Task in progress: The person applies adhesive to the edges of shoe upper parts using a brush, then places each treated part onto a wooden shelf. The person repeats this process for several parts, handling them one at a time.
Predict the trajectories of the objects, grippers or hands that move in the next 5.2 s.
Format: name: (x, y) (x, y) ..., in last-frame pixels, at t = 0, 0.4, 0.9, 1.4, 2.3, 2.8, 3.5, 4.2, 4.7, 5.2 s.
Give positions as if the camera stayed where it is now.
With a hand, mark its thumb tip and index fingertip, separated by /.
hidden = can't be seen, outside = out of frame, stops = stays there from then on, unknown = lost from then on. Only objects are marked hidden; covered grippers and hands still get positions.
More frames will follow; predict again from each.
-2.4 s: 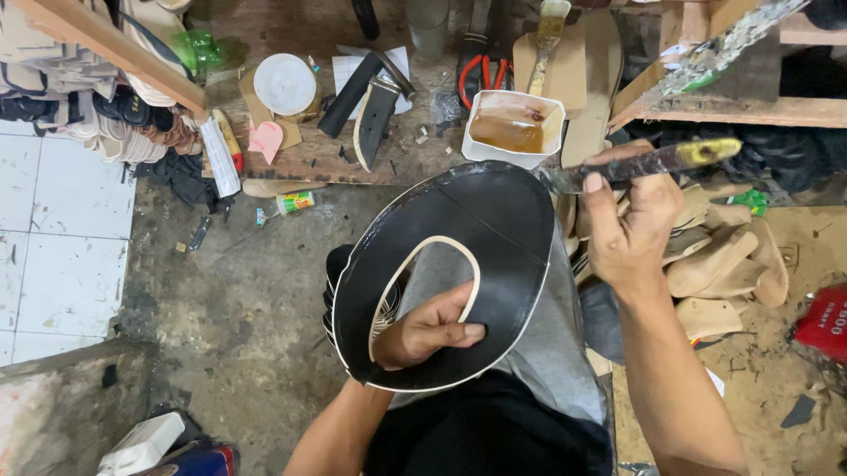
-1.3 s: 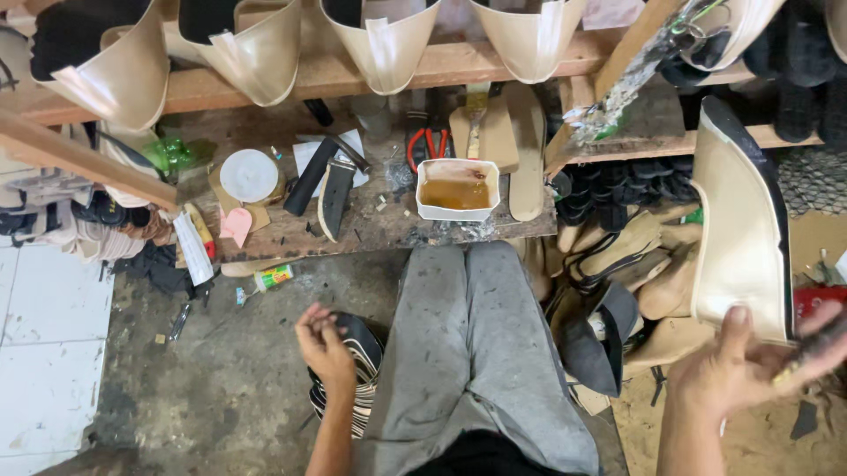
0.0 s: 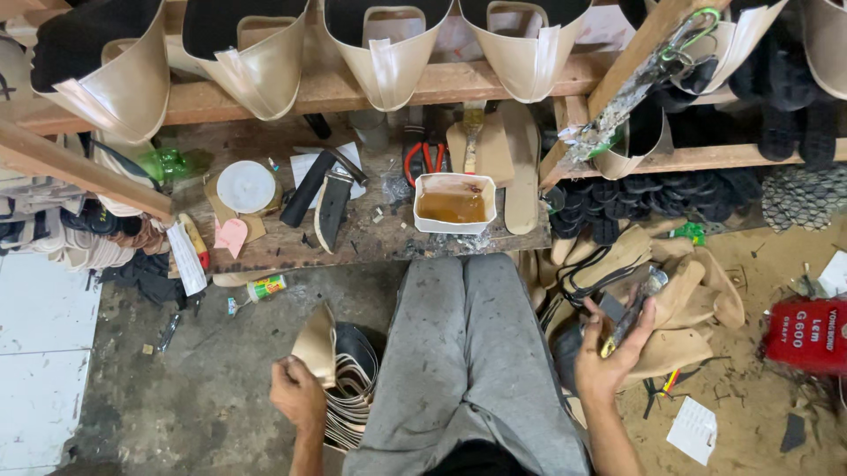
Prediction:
glue brush with dark handle and yellow tip: (633, 312) (592, 307) (553, 246) (450, 195) (481, 269) (474, 280) (463, 312) (453, 197) (482, 210) (464, 284)
beige shoe upper with black lining: (324, 346) (411, 327) (424, 301) (330, 351) (320, 289) (353, 290) (374, 331) (383, 393) (384, 370) (427, 387)
left hand: (292, 352)/(293, 356) (303, 360)/(322, 366) (415, 350)/(420, 330) (390, 349)/(399, 347) (407, 339)/(414, 310) (413, 335)/(410, 331) (396, 309)/(393, 326) (390, 306)/(404, 308) (391, 299)/(400, 292) (406, 307)/(416, 300)
right hand: (598, 322)/(654, 300) (550, 348)/(609, 288) (517, 264)/(541, 209) (443, 208)/(456, 197) (456, 279)/(455, 264) (459, 295)/(454, 278) (455, 324)/(446, 305) (451, 210)/(466, 201) (473, 221)/(488, 209) (456, 294)/(448, 275)

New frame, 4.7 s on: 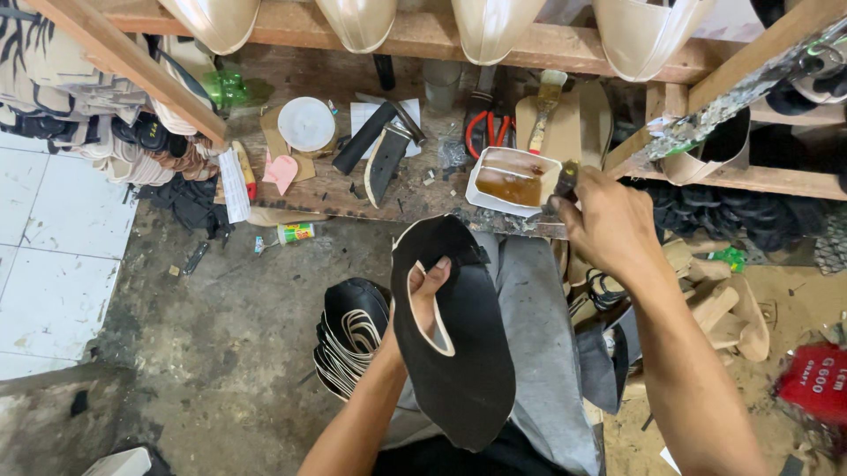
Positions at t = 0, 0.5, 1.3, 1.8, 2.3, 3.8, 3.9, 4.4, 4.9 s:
glue brush with dark handle and yellow tip: (564, 185) (541, 258) (532, 255) (559, 245) (551, 256) (615, 294) (615, 296) (595, 285) (590, 310)
beige shoe upper with black lining: (453, 328) (495, 350) (490, 353) (477, 348) (470, 348) (455, 325) (459, 329) (462, 331) (431, 311)
left hand: (443, 261)/(452, 255) (458, 272)/(469, 266) (469, 280)/(469, 261) (463, 274)/(455, 249) (439, 249)/(442, 238) (475, 304)/(485, 283) (476, 308)/(482, 281) (486, 313)/(495, 291) (452, 285)/(456, 262)
right hand: (553, 195)/(570, 185) (530, 266)/(527, 245) (524, 274)/(523, 258) (534, 263)/(536, 255) (534, 279)/(535, 265) (579, 285)/(585, 267) (576, 286)/(585, 269) (554, 277)/(560, 259) (554, 313)/(557, 296)

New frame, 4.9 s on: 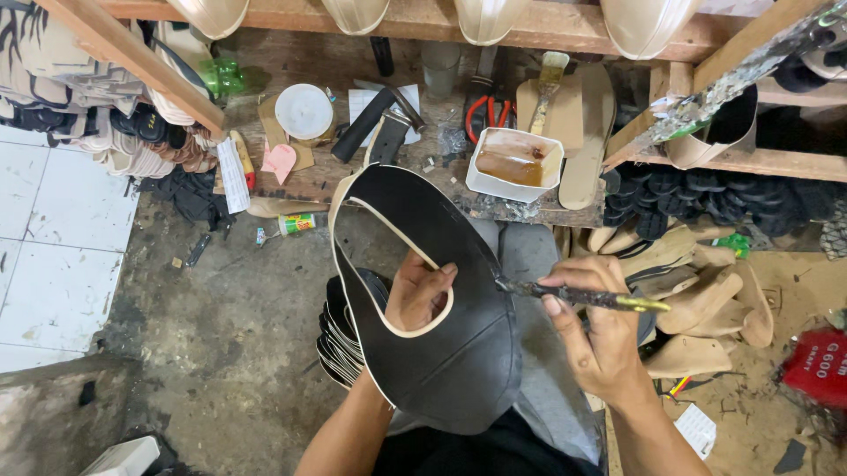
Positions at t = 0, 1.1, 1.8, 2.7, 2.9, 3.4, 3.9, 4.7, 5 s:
glue brush with dark handle and yellow tip: (582, 295) (512, 152) (575, 199) (616, 240) (573, 252) (555, 251) (627, 258) (578, 253) (598, 273)
beige shoe upper with black lining: (426, 299) (404, 294) (418, 282) (406, 293) (403, 302) (411, 306) (393, 317) (398, 328) (395, 319)
left hand: (448, 272)/(451, 249) (435, 294)/(424, 260) (463, 275)/(463, 287) (453, 279)/(446, 296) (452, 282)/(442, 306) (459, 291)/(449, 313) (444, 283)/(443, 294) (431, 304)/(442, 303) (419, 307)/(429, 305)
right hand: (546, 299)/(549, 281) (514, 172)/(535, 162) (541, 223)/(536, 213) (574, 250)/(572, 236) (548, 260)/(550, 244) (537, 259)/(538, 240) (587, 267)/(583, 255) (541, 261)/(537, 240) (545, 274)/(545, 255)

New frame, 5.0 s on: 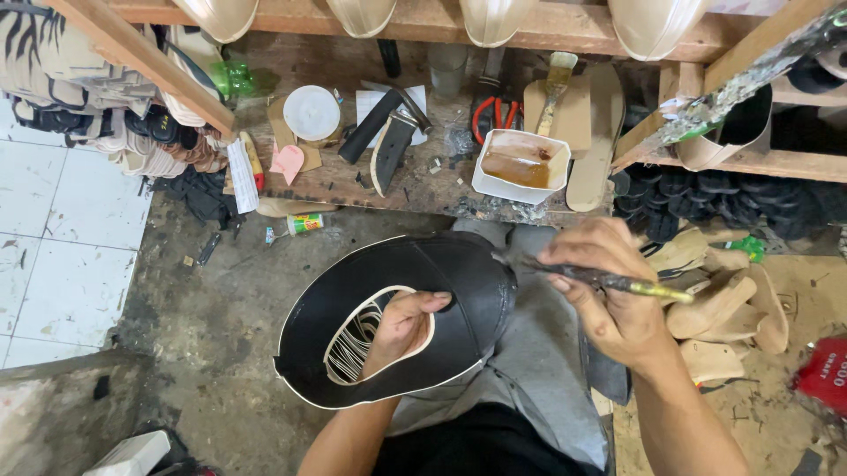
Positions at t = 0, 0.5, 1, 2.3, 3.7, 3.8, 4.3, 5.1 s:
glue brush with dark handle and yellow tip: (602, 278) (644, 232) (534, 144) (560, 256) (567, 258) (569, 259) (562, 261) (550, 174)
beige shoe upper with black lining: (400, 320) (389, 309) (399, 317) (422, 327) (429, 296) (432, 300) (438, 303) (422, 302)
left hand: (424, 308)/(434, 306) (427, 270)/(443, 268) (442, 281)/(431, 306) (454, 278)/(440, 310) (473, 269)/(469, 284) (476, 273)/(464, 294) (470, 272)/(447, 303) (457, 290)/(454, 283)
right hand: (549, 277)/(549, 259) (582, 227)/(584, 213) (526, 165)/(541, 157) (534, 274)/(533, 259) (536, 258)/(540, 237) (538, 262)/(539, 241) (537, 275)/(537, 256) (544, 185)/(543, 168)

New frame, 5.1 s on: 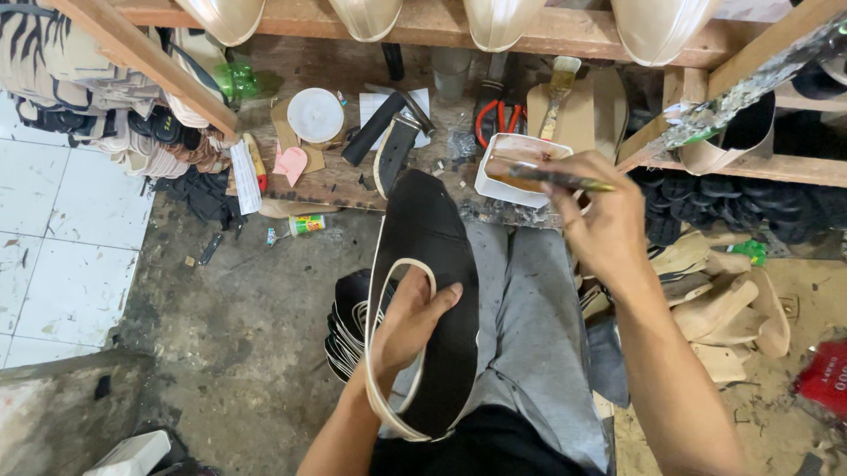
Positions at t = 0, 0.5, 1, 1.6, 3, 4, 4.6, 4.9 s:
glue brush with dark handle and yellow tip: (553, 177) (625, 183) (582, 290) (560, 283) (578, 251) (630, 172) (639, 327) (808, 434)
beige shoe upper with black lining: (423, 304) (394, 289) (420, 283) (438, 273) (441, 231) (456, 276) (510, 255) (746, 311)
left hand: (459, 292)/(456, 285) (452, 294)/(456, 262) (480, 281)/(478, 242) (474, 283)/(458, 262) (467, 254)/(463, 222) (488, 334)/(511, 282) (557, 273)/(554, 249) (566, 320)/(584, 286)
right hand: (547, 188)/(546, 171) (582, 192)/(582, 180) (550, 281)/(554, 263) (537, 296)/(537, 281) (543, 265)/(542, 250) (588, 192)/(589, 185) (556, 362)/(662, 303) (706, 401)/(838, 422)

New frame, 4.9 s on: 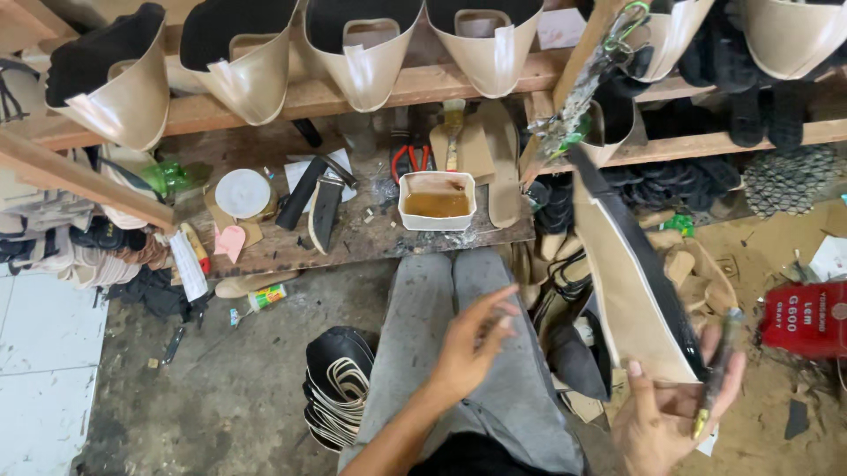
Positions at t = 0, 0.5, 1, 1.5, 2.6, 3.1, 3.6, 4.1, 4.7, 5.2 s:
glue brush with dark handle and yellow tip: (716, 373) (748, 166) (629, 229) (538, 267) (511, 258) (527, 269) (517, 265) (528, 262) (559, 251) (498, 185)
beige shoe upper with black lining: (635, 278) (706, 132) (666, 128) stops
beige shoe upper with black lining: (339, 360) (339, 360) (339, 360) (339, 360) (331, 350) (341, 351) (331, 359) (328, 347) (465, 289) (343, 280)
left hand: (501, 325)/(508, 290) (337, 362)/(335, 340) (360, 359)/(360, 338) (383, 378)/(375, 369) (360, 356)/(360, 356) (373, 375)/(364, 371) (343, 364)/(341, 370) (259, 391)/(274, 396) (432, 295)/(442, 294) (423, 289)/(425, 276)
right hand: (633, 367)/(734, 355) (701, 154)/(817, 135) (587, 227)/(663, 209) (511, 281)/(550, 251) (491, 271)/(522, 242) (508, 282)/(539, 251) (501, 278)/(526, 248) (497, 277)/(542, 242) (560, 326)/(568, 214) (477, 195)/(480, 179)

